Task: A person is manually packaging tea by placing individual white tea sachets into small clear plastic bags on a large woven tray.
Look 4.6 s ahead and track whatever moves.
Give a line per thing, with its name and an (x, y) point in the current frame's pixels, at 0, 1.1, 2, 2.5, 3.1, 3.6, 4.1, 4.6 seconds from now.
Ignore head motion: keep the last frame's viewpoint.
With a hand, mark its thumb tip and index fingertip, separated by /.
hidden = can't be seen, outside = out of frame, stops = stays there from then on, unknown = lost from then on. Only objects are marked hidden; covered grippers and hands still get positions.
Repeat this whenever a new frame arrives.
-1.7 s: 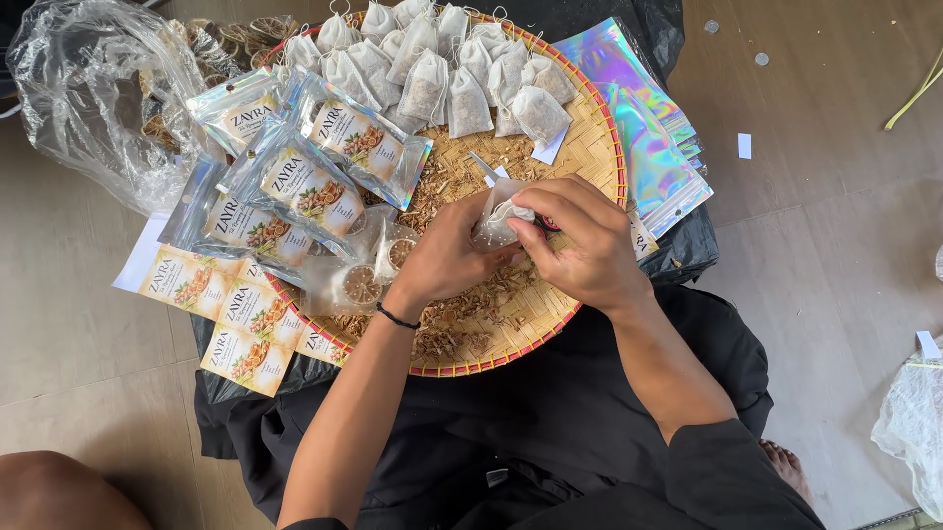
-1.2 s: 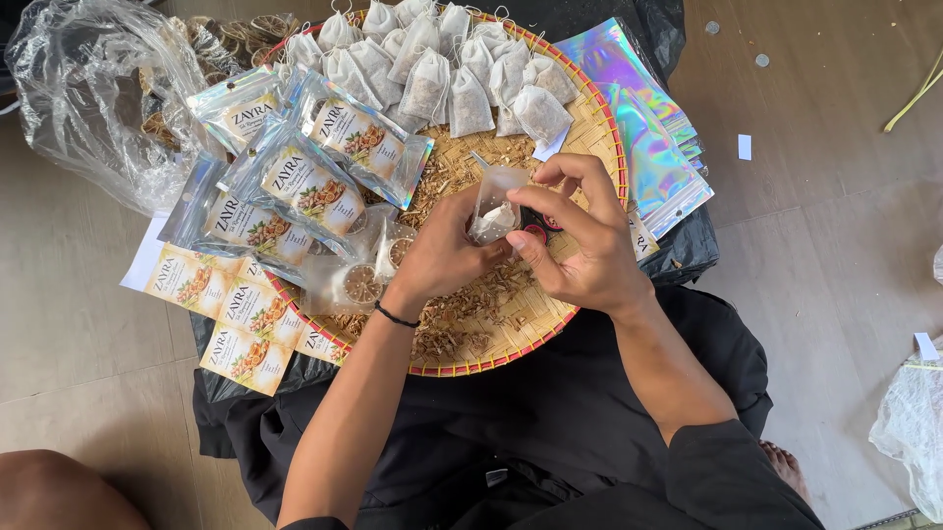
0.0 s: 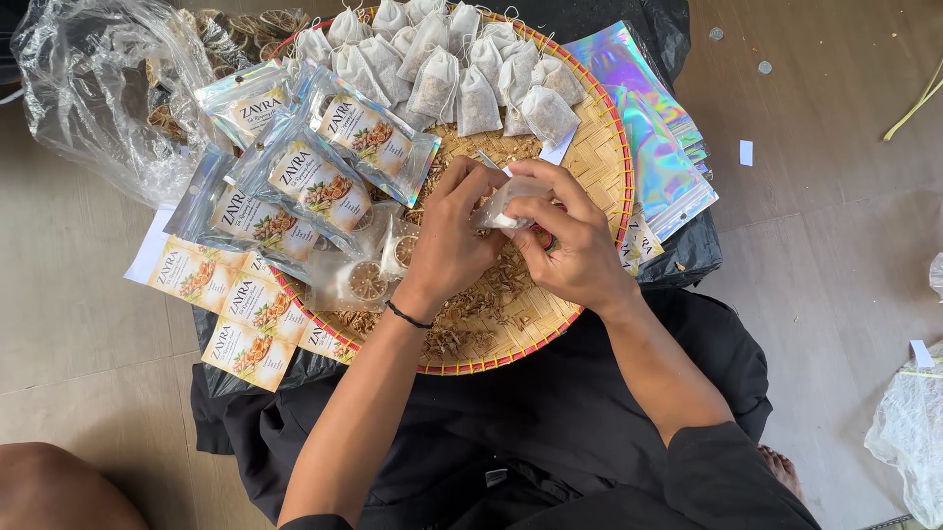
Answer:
small clear plastic bag: (510, 205) (497, 202) (493, 205) (494, 208) (495, 206) (534, 190) (520, 194) (511, 199)
white tea sachet: (505, 215) (500, 209) (494, 210) (495, 213) (499, 213) (537, 196) (520, 203) (515, 211)
dried citrus slice: hidden hidden hidden (168, 112) (105, 12) (537, 174) (517, 172) (511, 186)
left hand: (507, 220)/(512, 188) (245, 125)/(244, 72) (160, 137)/(160, 104) (164, 142)/(159, 114) (115, 11)/(106, 21) (527, 173)/(537, 167) (506, 169)/(501, 176) (498, 177)/(493, 191)
right hand: (507, 220)/(505, 217) (503, 217)/(497, 209) (504, 220)/(496, 211) (500, 223)/(496, 220) (508, 223)/(502, 211) (534, 205)/(524, 195) (516, 210)/(512, 206) (516, 218)/(512, 214)

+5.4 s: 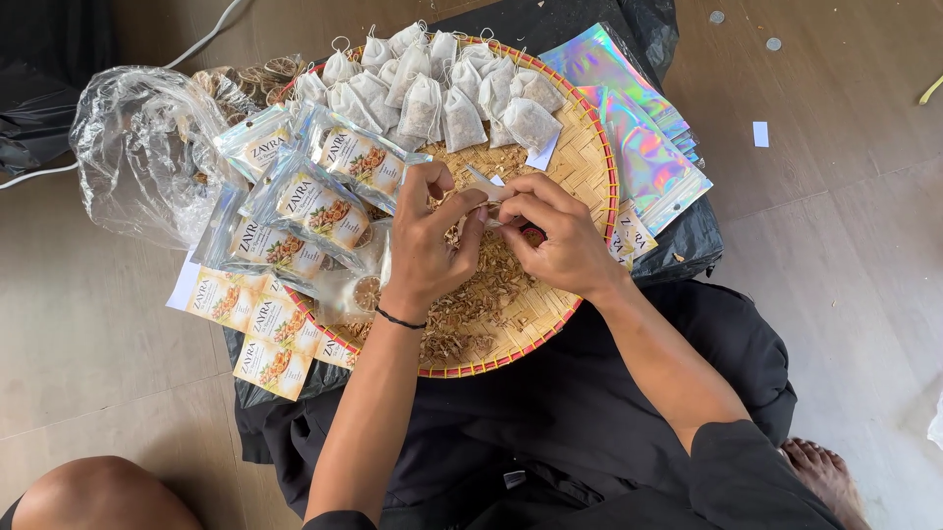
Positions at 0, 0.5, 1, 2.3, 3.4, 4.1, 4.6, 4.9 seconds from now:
small clear plastic bag: (489, 202) (480, 201) (487, 195) (486, 201) (490, 206) (495, 238) (496, 245) (500, 251)
white tea sachet: hidden hidden hidden hidden (494, 227) (496, 242) (499, 251) (503, 255)
left hand: (476, 205)/(481, 207) (485, 212)/(487, 203) (476, 207)/(487, 208) (472, 209)/(486, 203) (487, 220)/(489, 213) (491, 231)/(489, 206) (482, 228)/(489, 213) (478, 232)/(488, 218)
right hand: (500, 219)/(501, 220) (502, 214)/(505, 213) (500, 217)/(501, 216) (498, 225)/(501, 218) (505, 221)/(510, 165) (506, 221)/(506, 212) (504, 217)/(501, 211) (509, 216)/(509, 212)

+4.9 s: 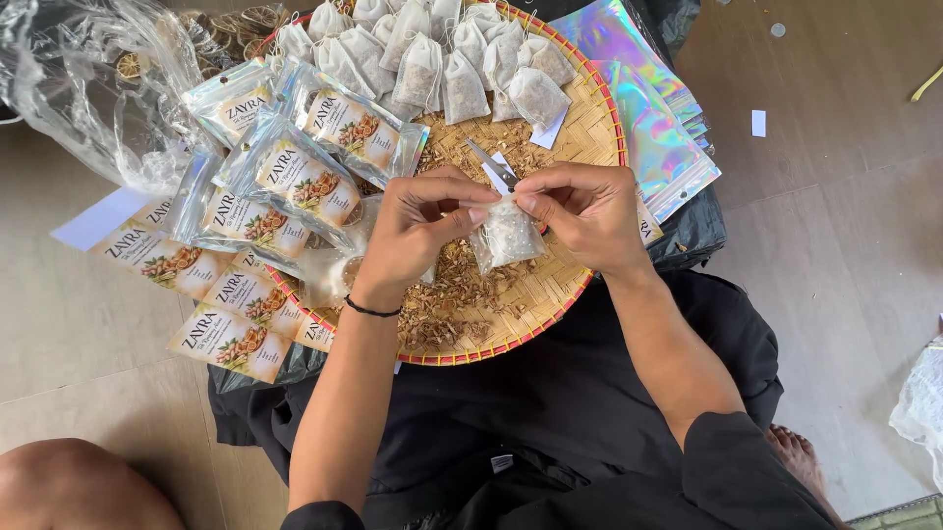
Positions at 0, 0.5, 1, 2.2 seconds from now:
small clear plastic bag: (507, 233) (505, 234) (501, 218) (486, 210)
white tea sachet: (510, 237) (508, 238) (501, 223) (484, 211)
left hand: (484, 211)/(497, 197) (479, 214)/(496, 212) (475, 221)/(490, 207) (459, 186)/(469, 182)
right hand: (518, 196)/(519, 191) (531, 198)/(522, 200) (517, 203)/(529, 187) (502, 213)/(510, 198)

